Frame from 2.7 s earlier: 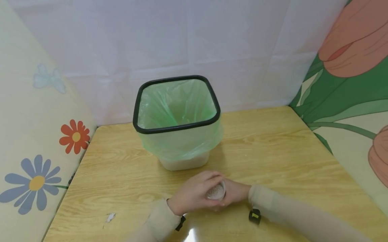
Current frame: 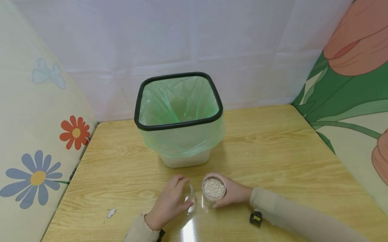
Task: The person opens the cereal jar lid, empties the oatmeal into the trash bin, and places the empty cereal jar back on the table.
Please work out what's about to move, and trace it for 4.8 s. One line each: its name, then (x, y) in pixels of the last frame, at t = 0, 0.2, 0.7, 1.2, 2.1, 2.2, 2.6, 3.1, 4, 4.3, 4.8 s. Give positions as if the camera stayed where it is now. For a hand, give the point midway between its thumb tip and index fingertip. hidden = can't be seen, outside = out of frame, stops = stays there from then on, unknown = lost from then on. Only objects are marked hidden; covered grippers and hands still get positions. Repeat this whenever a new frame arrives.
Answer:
clear jar of oatmeal: (213, 190) (213, 190) (213, 191) (213, 191) (213, 191) (213, 191) (213, 191) (214, 193) (218, 194) (219, 194) (224, 190)
left hand: (199, 192) (199, 193) (199, 197) (199, 199) (199, 200) (199, 198) (192, 184) (173, 164) (141, 110) (144, 98) (154, 102)
right hand: (216, 193) (216, 194) (216, 193) (216, 193) (216, 193) (216, 193) (216, 193) (217, 196) (220, 195) (222, 195) (226, 190)

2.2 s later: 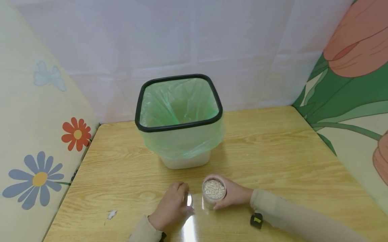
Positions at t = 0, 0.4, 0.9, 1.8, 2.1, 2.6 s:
clear jar of oatmeal: (213, 192) (213, 192) (215, 195) (218, 195) (219, 195) (224, 191)
left hand: (199, 200) (192, 185) (173, 165) (142, 111) (144, 100) (154, 104)
right hand: (217, 195) (217, 194) (218, 197) (221, 197) (222, 197) (227, 191)

